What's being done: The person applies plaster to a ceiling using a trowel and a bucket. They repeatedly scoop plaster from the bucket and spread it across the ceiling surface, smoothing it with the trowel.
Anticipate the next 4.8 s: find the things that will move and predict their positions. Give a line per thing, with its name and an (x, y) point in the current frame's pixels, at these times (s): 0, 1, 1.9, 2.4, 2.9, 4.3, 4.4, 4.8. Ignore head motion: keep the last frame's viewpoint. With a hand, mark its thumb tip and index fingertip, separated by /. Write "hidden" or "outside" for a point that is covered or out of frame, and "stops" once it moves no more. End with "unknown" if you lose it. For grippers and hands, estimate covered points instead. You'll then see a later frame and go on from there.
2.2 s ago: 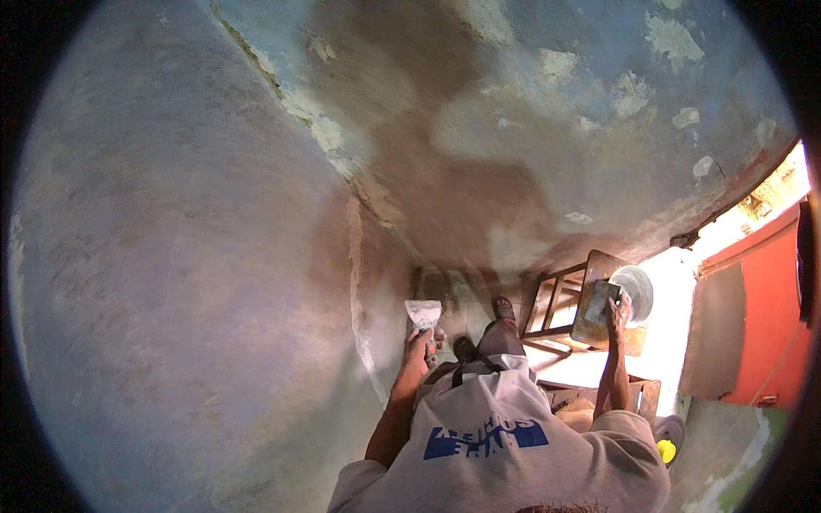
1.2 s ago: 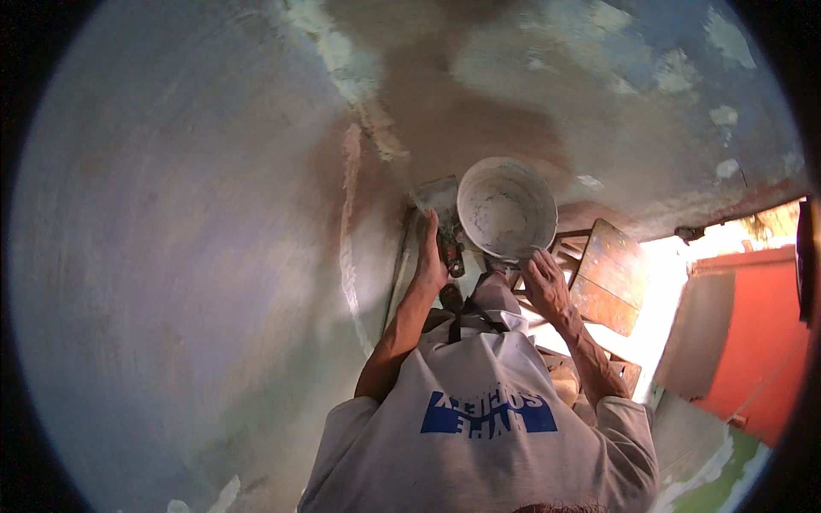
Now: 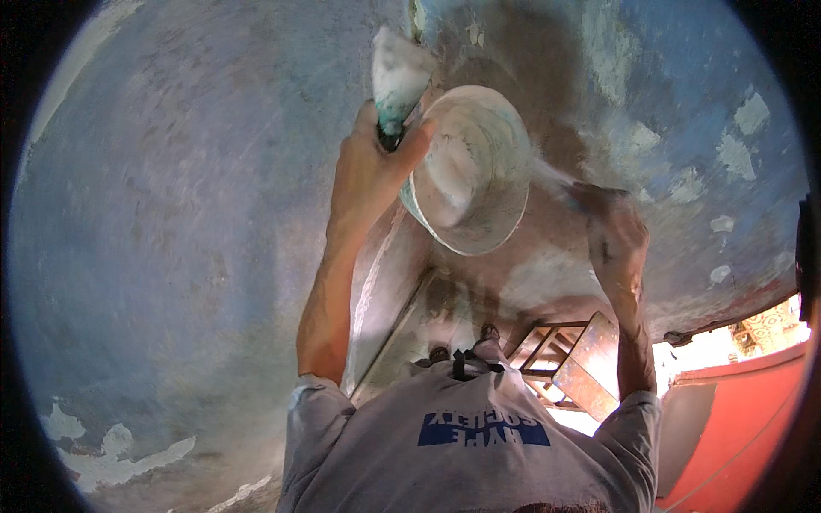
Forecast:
small white plaster bucket: (466, 171) (466, 192) (471, 181) (468, 170) (470, 173) (454, 255) (452, 265) (455, 276)
putty knife with teal handle: (398, 87) (443, 113) (406, 130) (369, 130) (381, 150) (374, 240) (377, 247) (386, 256)
flat rectangular metal scraper: (559, 183) (505, 206) (497, 155) (458, 177) (473, 175) (561, 226) (592, 223) (644, 208)
left hand: (430, 126)/(402, 121) (456, 151)/(431, 133) (426, 155)/(419, 152) (396, 154)/(399, 140) (411, 175)/(394, 148) (399, 248)/(400, 237) (399, 260)/(398, 249) (406, 267)/(404, 262)
right hand: (586, 217)/(588, 193) (536, 210)/(521, 179) (512, 193)/(508, 168) (484, 215)/(466, 181) (510, 201)/(504, 187) (566, 230)/(556, 223) (593, 233)/(588, 225) (640, 228)/(650, 192)

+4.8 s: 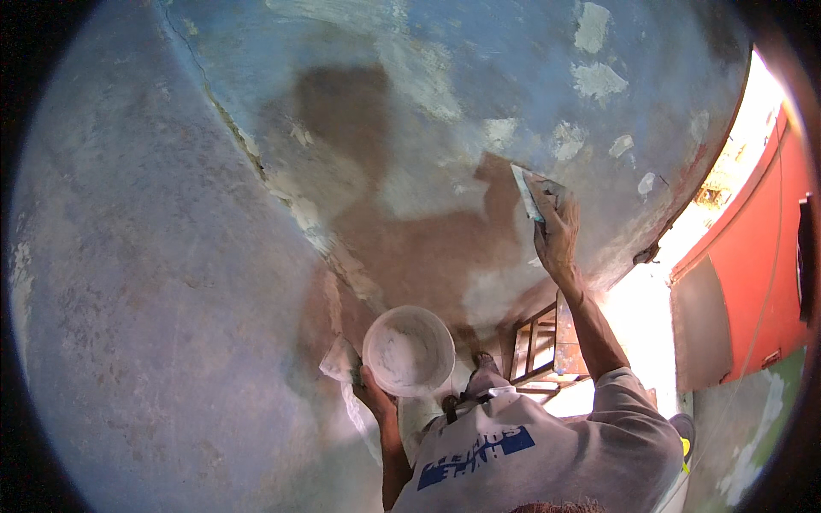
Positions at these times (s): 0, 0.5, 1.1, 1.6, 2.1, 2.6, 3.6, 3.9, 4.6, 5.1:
small white plaster bucket: (408, 350) (403, 349) (414, 352) (403, 347) (402, 347) (406, 350) (391, 318) (389, 309) (382, 302) (381, 306)
putty knife with teal handle: (343, 364) (339, 365) (351, 360) (342, 357) (342, 356) (347, 360) (325, 330) (324, 321) (313, 319) (324, 320)
flat rectangular metal scraper: (535, 195) (492, 197) (448, 136) (457, 132) (449, 130) (466, 125) (447, 244) (405, 292) (387, 318) (389, 302)
left hand: (363, 366)/(361, 359) (362, 366)/(361, 360) (370, 367)/(363, 359) (359, 364)/(356, 357) (360, 361)/(355, 355) (364, 366)/(359, 359) (345, 336)/(345, 329) (345, 330)/(338, 319) (335, 325)/(335, 312) (349, 325)/(338, 310)
right hand: (543, 213)/(532, 179) (504, 216)/(490, 182) (435, 163)/(433, 120) (458, 154)/(451, 121) (451, 154)/(437, 117) (452, 149)/(458, 115) (453, 254)/(447, 236) (413, 302)/(410, 287) (400, 324)/(380, 324) (408, 303)/(404, 298)

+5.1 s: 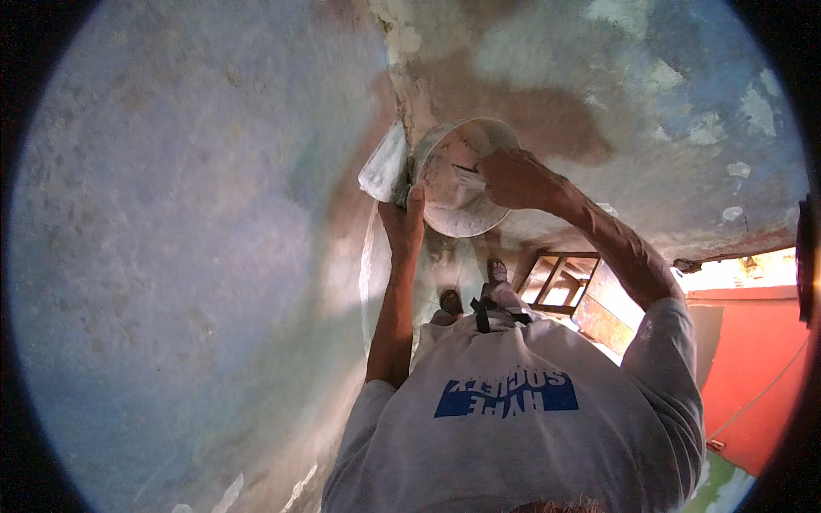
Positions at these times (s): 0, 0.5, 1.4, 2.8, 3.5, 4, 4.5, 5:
small white plaster bucket: (462, 178) (477, 187) (457, 226) (461, 233) (465, 236) (478, 226) (497, 222) (495, 233)
putty knife with teal handle: (387, 171) (402, 200) (383, 214) (400, 206) (405, 209) (412, 201) (432, 197) (425, 216)
flat rectangular metal scraper: (470, 177) (469, 224) (651, 199) (685, 181) (670, 170) (634, 176) (554, 230) (491, 237)
left hand: (418, 187)/(406, 165) (423, 206)/(408, 187) (408, 224)/(409, 220) (418, 220)/(421, 221) (423, 225)/(425, 225) (436, 215)/(438, 215) (451, 213)/(440, 210) (441, 227)/(430, 227)
right hand: (492, 188)/(487, 180) (465, 207)/(458, 208) (650, 209)/(648, 198) (680, 192)/(694, 173) (660, 181)/(676, 160) (626, 188)/(638, 169) (571, 229)/(573, 211) (541, 237)/(528, 237)

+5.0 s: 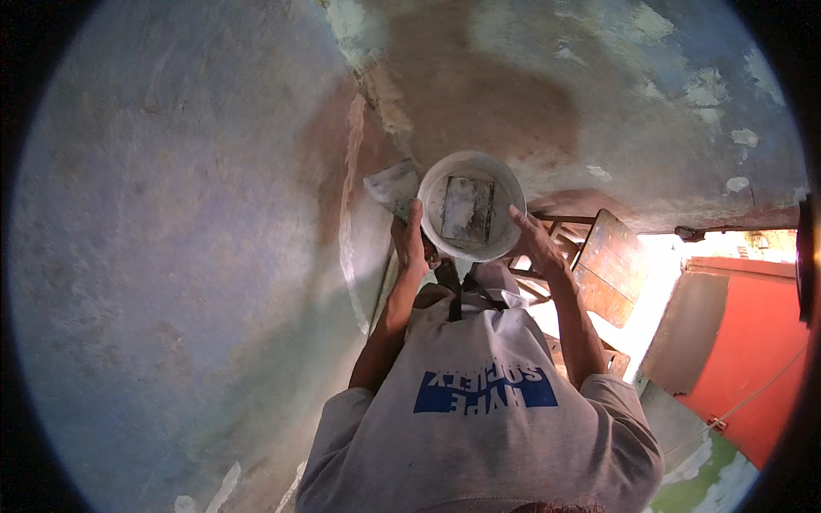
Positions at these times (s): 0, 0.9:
putty knife with teal handle: (396, 191) (450, 207)
left hand: (411, 202)/(404, 202) (413, 201)/(399, 186)
right hand: (519, 209)/(509, 207) (515, 193)/(489, 198)

